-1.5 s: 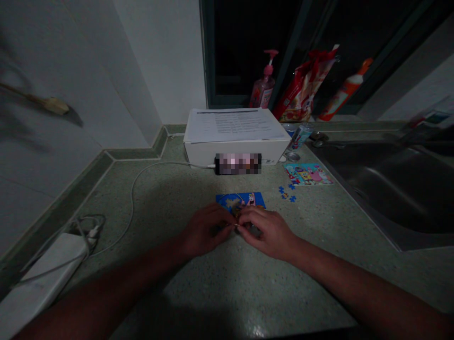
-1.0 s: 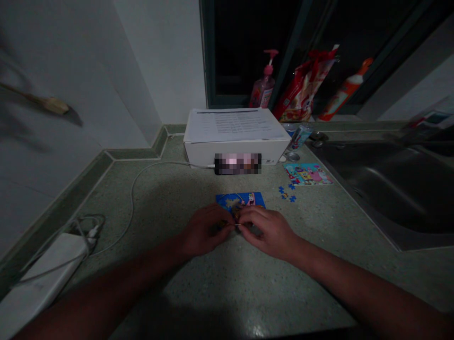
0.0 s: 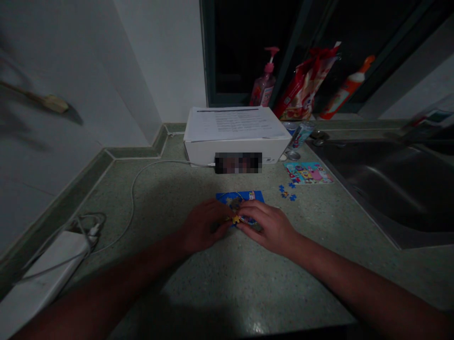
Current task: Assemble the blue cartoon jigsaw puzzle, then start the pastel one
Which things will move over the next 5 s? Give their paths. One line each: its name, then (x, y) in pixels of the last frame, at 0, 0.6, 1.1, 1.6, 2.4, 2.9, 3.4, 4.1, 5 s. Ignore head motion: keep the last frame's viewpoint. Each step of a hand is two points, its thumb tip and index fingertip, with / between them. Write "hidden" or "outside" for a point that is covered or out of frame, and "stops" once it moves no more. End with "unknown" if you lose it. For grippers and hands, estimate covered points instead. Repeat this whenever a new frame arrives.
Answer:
yellow and blue jigsaw piece: (236, 220) (237, 219) (239, 214) (231, 215) (229, 208) (228, 209) (229, 209) (227, 210) (224, 208)
left hand: (231, 223)/(236, 221) (231, 223)/(236, 222) (218, 206)/(223, 200) (211, 198)/(216, 195) (218, 202)/(221, 200) (225, 207)/(226, 207) (226, 211)/(229, 203) (227, 211)/(227, 199) (215, 200)/(220, 198)
right hand: (240, 223)/(236, 217) (241, 222)/(234, 217) (242, 217)/(237, 213) (234, 217)/(230, 215) (234, 212)/(228, 206) (235, 213)/(229, 211) (235, 212)/(227, 208) (233, 215)/(227, 210) (232, 216)/(225, 213)

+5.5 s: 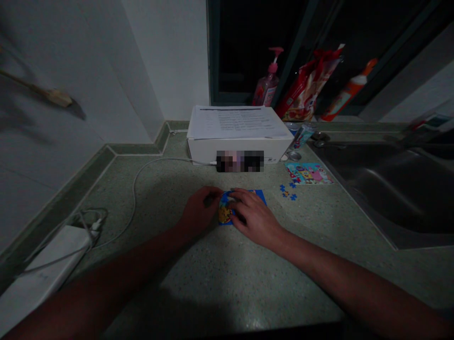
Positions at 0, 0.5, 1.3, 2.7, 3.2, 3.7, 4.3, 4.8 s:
right hand: (233, 214)/(226, 210) (231, 215)/(225, 211) (232, 216)/(227, 215) (274, 187)/(265, 183) (292, 187)/(282, 188) (286, 194)/(285, 195) stops

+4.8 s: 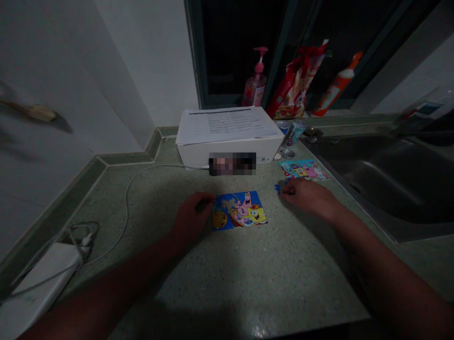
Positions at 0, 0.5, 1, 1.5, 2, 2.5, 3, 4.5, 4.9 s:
blue multicolored jigsaw piece: (281, 193) (281, 193) (281, 193) (281, 192) (280, 191) (249, 196) (233, 204) stops
left hand: (210, 204)/(214, 202) (210, 204)/(213, 202) (210, 204)/(214, 201) (210, 204)/(213, 202) (210, 204)/(214, 202) (214, 207)/(218, 206) (222, 214)/(228, 209) (222, 210)/(225, 205) (220, 209)/(224, 206)
right hand: (283, 193)/(284, 196) (284, 194)/(282, 195) (291, 193)/(283, 194) (286, 195)/(283, 197) (282, 194)/(279, 192) (255, 197)/(253, 197) (236, 206)/(238, 205) (237, 207)/(232, 203) (236, 209)/(232, 207)

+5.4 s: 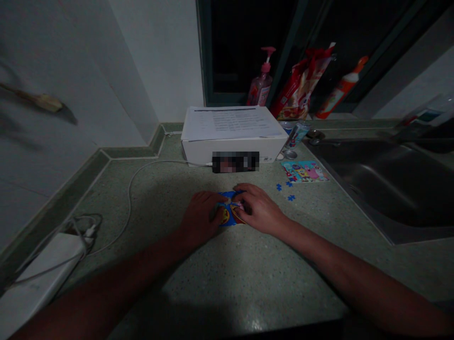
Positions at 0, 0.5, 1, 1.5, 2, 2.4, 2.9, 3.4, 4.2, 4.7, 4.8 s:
right hand: (238, 208)/(233, 204) (236, 208)/(231, 206) (243, 204)/(237, 202) (284, 181)/(278, 180) (288, 184)/(279, 184) (281, 188)/(276, 184) (285, 189)/(274, 184) (284, 186)/(281, 185) (294, 184)/(288, 183) (292, 186)/(288, 189) (291, 186)/(290, 190)

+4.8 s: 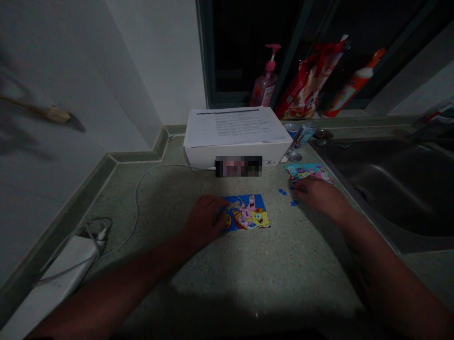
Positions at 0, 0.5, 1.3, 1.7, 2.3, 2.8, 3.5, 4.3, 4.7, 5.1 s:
blue jigsaw piece: (294, 203) (294, 203) (294, 203) (294, 203) (294, 203) (292, 203) (261, 199) (240, 222) (234, 211) (232, 205)
left hand: (222, 211)/(229, 207) (222, 212)/(230, 209) (221, 211)/(228, 208) (220, 211)/(227, 208) (221, 211)/(227, 207) (222, 211)/(227, 207) (225, 214)/(229, 211) (236, 230)/(238, 229) (232, 218)/(232, 218) (235, 204)/(236, 204)
right hand: (295, 189)/(293, 192) (294, 190)/(287, 187) (295, 191)/(286, 188) (305, 191)/(292, 189) (299, 204)/(293, 205) (297, 205)/(297, 206) (264, 205)/(257, 199) (240, 229)/(239, 221) (252, 209)/(247, 204) (249, 212)/(244, 209)

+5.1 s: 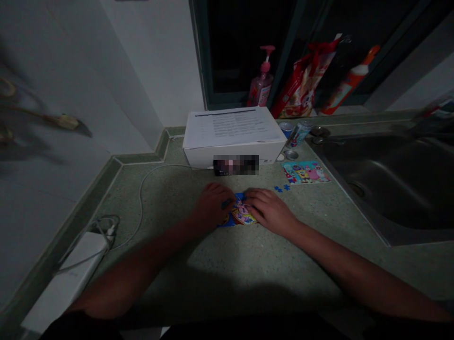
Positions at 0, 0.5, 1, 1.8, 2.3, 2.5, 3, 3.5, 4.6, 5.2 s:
blue jigsaw piece: (287, 188) (287, 188) (287, 188) (287, 188) (287, 188) (287, 188) (287, 188) (287, 187) (287, 182) (240, 205)
left hand: (233, 201)/(234, 201) (235, 203)/(235, 205) (236, 204)/(235, 206) (236, 206)/(239, 205) (209, 193)/(214, 191) (204, 196)/(208, 194) (206, 197)/(210, 195) (206, 197)/(210, 195) (206, 197)/(211, 195) (232, 219)/(232, 216)
right hand: (247, 209)/(242, 206) (248, 210)/(242, 208) (248, 209)/(243, 207) (248, 210)/(243, 206) (291, 182)/(285, 180) (294, 186)/(286, 185) (290, 188)/(285, 183) (289, 188)/(287, 187) (289, 189)/(289, 189) (244, 208)/(245, 208)

